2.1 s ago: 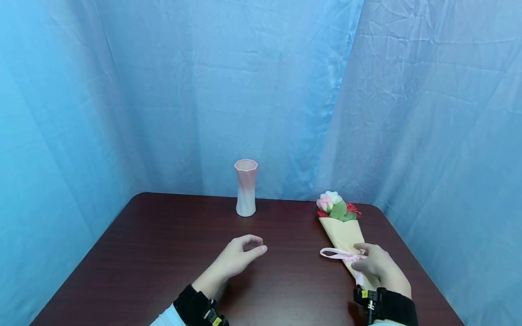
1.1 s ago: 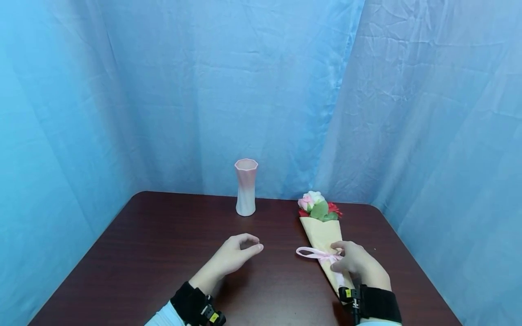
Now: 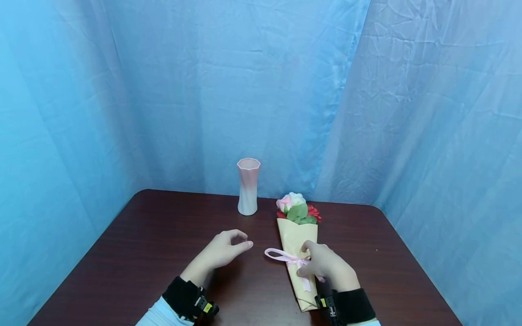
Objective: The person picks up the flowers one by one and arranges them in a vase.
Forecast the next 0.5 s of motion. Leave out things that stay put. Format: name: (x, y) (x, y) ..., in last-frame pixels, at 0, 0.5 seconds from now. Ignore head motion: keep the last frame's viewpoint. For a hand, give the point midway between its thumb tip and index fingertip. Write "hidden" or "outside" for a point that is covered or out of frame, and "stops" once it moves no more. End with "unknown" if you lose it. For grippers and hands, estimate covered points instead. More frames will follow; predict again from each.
paper-wrapped flower bouquet: (299, 243) (286, 244)
pink ribbon: (298, 262) (284, 263)
right hand: (300, 262) (287, 263)

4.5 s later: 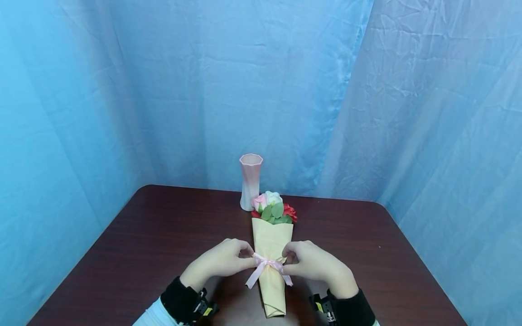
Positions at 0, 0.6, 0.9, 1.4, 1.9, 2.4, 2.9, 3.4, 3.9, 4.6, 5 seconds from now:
left hand: (258, 260) (256, 273) (255, 276) (250, 280) (250, 276) (249, 268) (248, 262) (248, 260) (247, 261) (249, 262) (250, 264)
right hand: (283, 263) (283, 274) (284, 276) (291, 274) (289, 274) (292, 268) (295, 264) (293, 265) (290, 279) stops

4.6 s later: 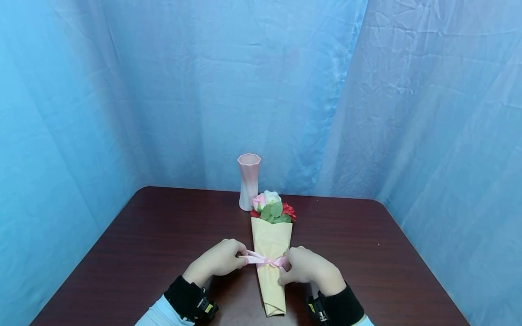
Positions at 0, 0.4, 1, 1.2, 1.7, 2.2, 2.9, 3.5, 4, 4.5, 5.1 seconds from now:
left hand: (248, 262) (250, 264) (253, 263) (253, 260) (251, 257) (245, 254) (245, 253) (243, 254) (242, 255) (240, 255) (237, 251)
right hand: (289, 277) (289, 275) (283, 270) (282, 264) (285, 261) (288, 260) (290, 261) (292, 261) (295, 261) stops

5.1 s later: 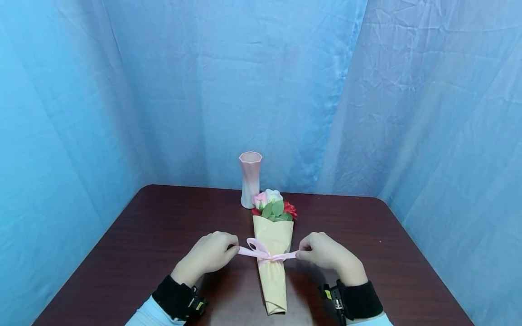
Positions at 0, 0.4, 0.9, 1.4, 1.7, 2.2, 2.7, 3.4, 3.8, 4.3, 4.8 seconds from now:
left hand: (238, 249) (238, 248) (236, 245) (234, 244) (233, 243) (232, 242) (231, 242) (230, 240) (229, 240) (227, 239) (225, 237)
right hand: (300, 257) (302, 256) (304, 254) (306, 253) (307, 253) (309, 252) (311, 250) (316, 249) (318, 247) (320, 246) (323, 245)

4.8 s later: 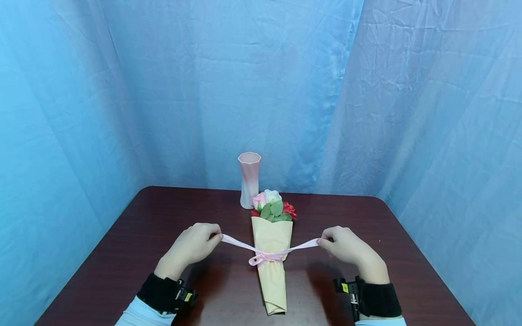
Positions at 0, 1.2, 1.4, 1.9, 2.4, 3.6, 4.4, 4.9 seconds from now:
left hand: (224, 237) (219, 235) (218, 235) (214, 232) (204, 228) (190, 238) (192, 231) (211, 230)
right hand: (321, 245) (330, 244) (330, 244) (334, 243) (342, 239) (370, 255) (375, 235) (353, 227)

